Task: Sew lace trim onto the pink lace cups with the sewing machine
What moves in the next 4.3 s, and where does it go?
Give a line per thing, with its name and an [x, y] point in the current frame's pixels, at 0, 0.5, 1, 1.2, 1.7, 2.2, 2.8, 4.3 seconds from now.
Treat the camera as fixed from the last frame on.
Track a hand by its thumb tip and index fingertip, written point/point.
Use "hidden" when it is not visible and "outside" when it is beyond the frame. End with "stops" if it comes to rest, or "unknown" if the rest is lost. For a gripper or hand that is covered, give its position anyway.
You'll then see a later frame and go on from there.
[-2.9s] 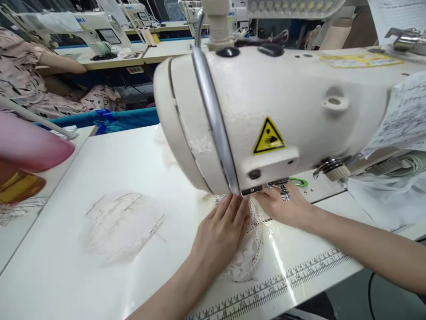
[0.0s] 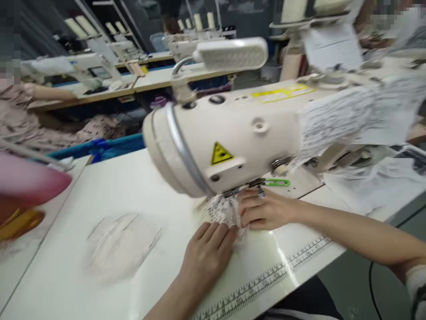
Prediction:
pink lace cup: [223, 213] [219, 216] [218, 214] [218, 215] [217, 215] [215, 213] [214, 210] [215, 207]
left hand: [231, 237]/[237, 232] [229, 237]/[233, 236] [229, 238]/[236, 231] [232, 239]/[237, 226] [232, 235]/[238, 223] [224, 236]/[232, 224] [216, 232]/[226, 216] [227, 224]/[233, 213]
right hand: [243, 224]/[244, 229] [243, 227]/[241, 228] [243, 225]/[239, 227] [243, 224]/[240, 226] [243, 219]/[241, 218] [239, 224]/[235, 227] [234, 217]/[232, 224] [242, 199]/[239, 202]

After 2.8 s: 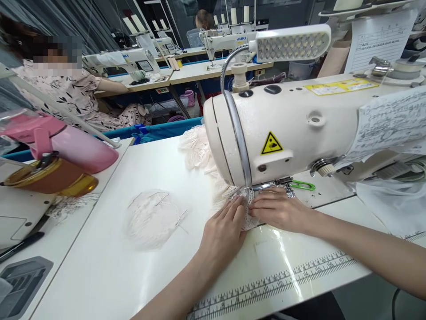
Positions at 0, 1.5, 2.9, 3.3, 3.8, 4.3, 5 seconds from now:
pink lace cup: [237, 199] [238, 197] [236, 196] [236, 196] [237, 196] [233, 193] [231, 190]
left hand: [237, 221]/[248, 207] [248, 216]/[254, 206] [246, 218]/[250, 198] [250, 218]/[252, 198] [250, 216]/[259, 202] [241, 217]/[251, 204] [238, 213]/[247, 199]
right hand: [256, 210]/[253, 216] [266, 194]/[261, 197] [259, 209]/[253, 212] [267, 199]/[258, 202] [268, 194]/[260, 196] [261, 204]/[251, 205] [260, 204]/[251, 207]

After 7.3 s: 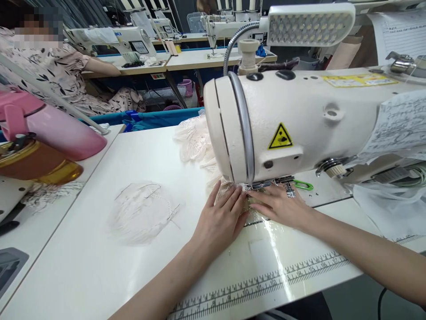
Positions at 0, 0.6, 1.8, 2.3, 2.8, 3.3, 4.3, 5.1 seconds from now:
pink lace cup: [142, 212] [142, 212] [245, 237] [244, 224] [238, 221] [238, 219] [239, 213] [235, 200]
left hand: [248, 211]/[248, 194] [248, 209]/[246, 189] [263, 240]/[260, 215] [257, 216]/[253, 195] [254, 211]/[252, 192] [254, 213]/[253, 193] [231, 252]/[239, 239] [235, 203]/[244, 207]
right hand: [252, 204]/[250, 191] [260, 196]/[254, 193] [276, 205]/[269, 214] [269, 196]/[259, 201] [266, 196]/[256, 196] [266, 196]/[256, 196] [273, 202]/[259, 203] [265, 199]/[254, 201]

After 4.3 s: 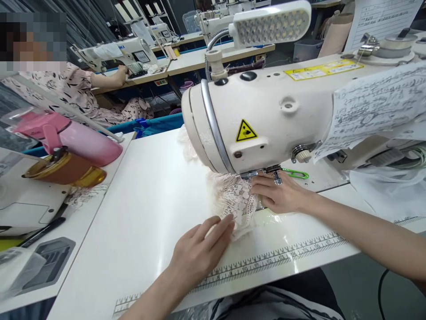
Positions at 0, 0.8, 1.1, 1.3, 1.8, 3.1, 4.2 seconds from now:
pink lace cup: [234, 203] [230, 191] [231, 191] [232, 191] [232, 191] [230, 192] [227, 188]
left hand: [228, 235]/[235, 224] [230, 194]/[239, 197] [236, 205]/[250, 188] [236, 206]/[250, 188] [239, 204]/[251, 185] [230, 199]/[242, 186] [241, 206]/[244, 187]
right hand: [266, 191]/[255, 193] [259, 189]/[250, 191] [259, 190]/[251, 193] [259, 188]/[251, 194] [259, 186]/[257, 192] [252, 194]/[245, 195] [258, 187]/[249, 188]

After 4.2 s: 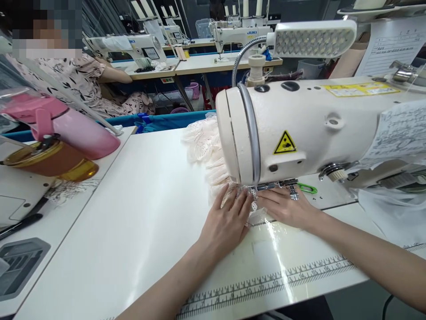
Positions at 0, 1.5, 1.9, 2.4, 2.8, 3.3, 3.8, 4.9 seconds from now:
left hand: [248, 217]/[252, 196] [239, 211]/[248, 205] [248, 217]/[247, 221] [248, 218]/[245, 225] [243, 221]/[253, 196] [246, 222]/[256, 199] stops
right hand: [269, 199]/[258, 198] [261, 204]/[255, 203] [256, 222]/[257, 220] [257, 219]/[257, 223] [259, 219]/[253, 223] [260, 218]/[255, 222] [261, 213]/[255, 220] [265, 198]/[263, 199]

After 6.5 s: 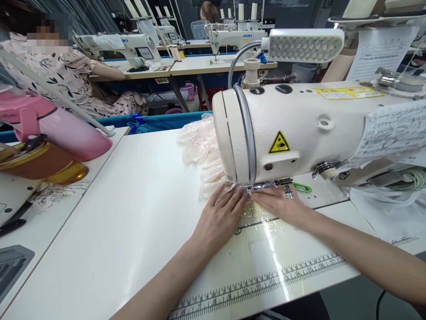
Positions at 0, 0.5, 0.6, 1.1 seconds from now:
right hand: [265, 194]/[253, 196] [262, 192]/[253, 197] [264, 191]/[254, 195] [256, 200]/[254, 194]

